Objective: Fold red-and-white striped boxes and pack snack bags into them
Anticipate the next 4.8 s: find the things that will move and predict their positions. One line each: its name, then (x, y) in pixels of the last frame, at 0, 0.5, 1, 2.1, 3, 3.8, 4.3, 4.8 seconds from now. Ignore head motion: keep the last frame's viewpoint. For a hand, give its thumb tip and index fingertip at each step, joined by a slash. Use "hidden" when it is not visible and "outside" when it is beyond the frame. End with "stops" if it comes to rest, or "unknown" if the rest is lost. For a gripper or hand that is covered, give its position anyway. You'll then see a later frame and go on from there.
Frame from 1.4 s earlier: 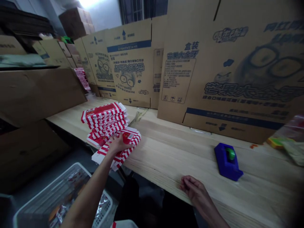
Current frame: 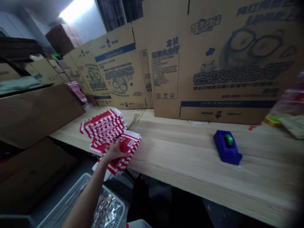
red-and-white striped box: (121, 153) (125, 153) (175, 182) (179, 203) (183, 206) (183, 208) (185, 208) (185, 208)
left hand: (129, 155)/(119, 139) (131, 160)/(123, 133) (177, 183)/(161, 154) (167, 171)/(164, 157) (172, 169)/(170, 168) (174, 173)/(174, 173) (174, 170)/(173, 170) (175, 171)/(172, 171)

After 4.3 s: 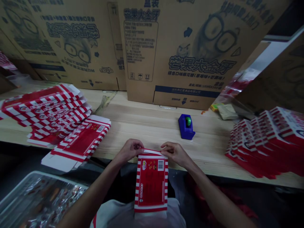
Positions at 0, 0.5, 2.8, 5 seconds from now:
red-and-white striped box: (152, 182) (152, 181) (128, 177) (28, 93)
left hand: (145, 151)/(144, 151) (146, 151)/(143, 152) (144, 146)/(143, 145) (98, 138)/(82, 125)
right hand: (160, 153)/(161, 150) (161, 151)/(162, 153) (187, 140)/(186, 142) (153, 151)/(152, 153)

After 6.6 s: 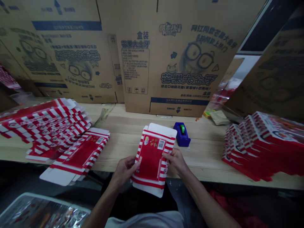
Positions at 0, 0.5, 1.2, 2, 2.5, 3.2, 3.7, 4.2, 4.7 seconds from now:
red-and-white striped box: (152, 160) (152, 183) (154, 190) (154, 193) (154, 192) (155, 195) (148, 182) (140, 178) (133, 189)
left hand: (142, 163)/(141, 163) (141, 156)/(139, 148) (145, 158)/(145, 162) (146, 163)/(145, 166) (146, 161)/(145, 162) (146, 166)/(147, 168) (138, 155)/(138, 152) (135, 150)/(135, 148) (148, 155)/(148, 156)
right hand: (161, 155)/(160, 152) (162, 170)/(158, 164) (165, 160)/(165, 156) (165, 163)/(162, 164) (163, 161)/(163, 161) (164, 170)/(164, 169) (185, 134)/(186, 137) (188, 143)/(187, 146) (159, 159)/(162, 162)

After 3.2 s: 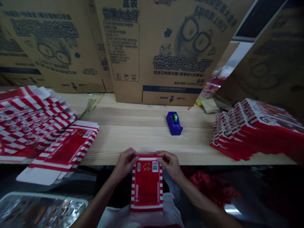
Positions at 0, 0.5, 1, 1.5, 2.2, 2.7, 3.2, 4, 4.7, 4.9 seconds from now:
red-and-white striped box: (147, 184) (141, 172) (132, 170) (125, 181) (126, 186) (126, 190) (125, 191) (129, 182) (54, 106) outside
left hand: (138, 157)/(139, 158) (129, 147)/(130, 144) (125, 143)/(126, 140) (140, 146)/(140, 147) (140, 149)/(139, 150) (139, 154)/(140, 156) (139, 155)/(139, 156) (135, 156)/(137, 155) (3, 121)/(1, 118) outside
right hand: (157, 160)/(156, 158) (177, 123)/(178, 126) (180, 132)/(178, 135) (151, 150)/(154, 152) (143, 154)/(147, 155) (144, 159)/(150, 161) (144, 161)/(149, 161) (145, 160)/(147, 159) (153, 143)/(152, 143) (151, 147)/(150, 148)

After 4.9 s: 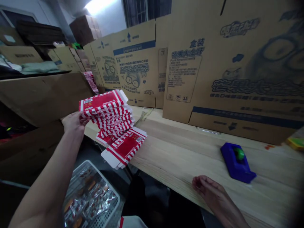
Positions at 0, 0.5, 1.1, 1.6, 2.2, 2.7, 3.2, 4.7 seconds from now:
red-and-white striped box: (102, 101) (108, 106) stops
red-and-white striped box: (126, 146) (126, 147) (126, 147) (174, 170) (186, 179) (182, 206) (183, 216) (184, 224)
right hand: (201, 179)/(199, 180) (196, 181)/(195, 183) (185, 183)/(185, 187) (184, 183)/(183, 170) (207, 180)/(204, 174) (206, 198)/(203, 184) (209, 189)/(204, 188) (205, 193)/(206, 194)

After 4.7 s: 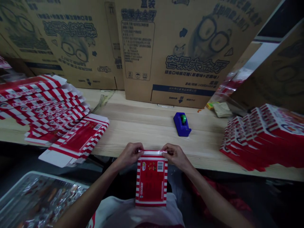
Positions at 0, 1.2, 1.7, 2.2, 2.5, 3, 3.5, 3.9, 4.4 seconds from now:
red-and-white striped box: (152, 179) (144, 166) (136, 166) (128, 171) (128, 174) (131, 176) (144, 171) (98, 103) hidden
left hand: (143, 152)/(143, 154) (136, 142)/(137, 139) (136, 140)/(137, 138) (141, 139)/(140, 140) (147, 146)/(146, 146) (148, 145)/(147, 146) (141, 157)/(143, 152) (56, 106)/(54, 106) unknown
right hand: (162, 153)/(163, 153) (188, 126)/(188, 128) (190, 129)/(188, 131) unknown

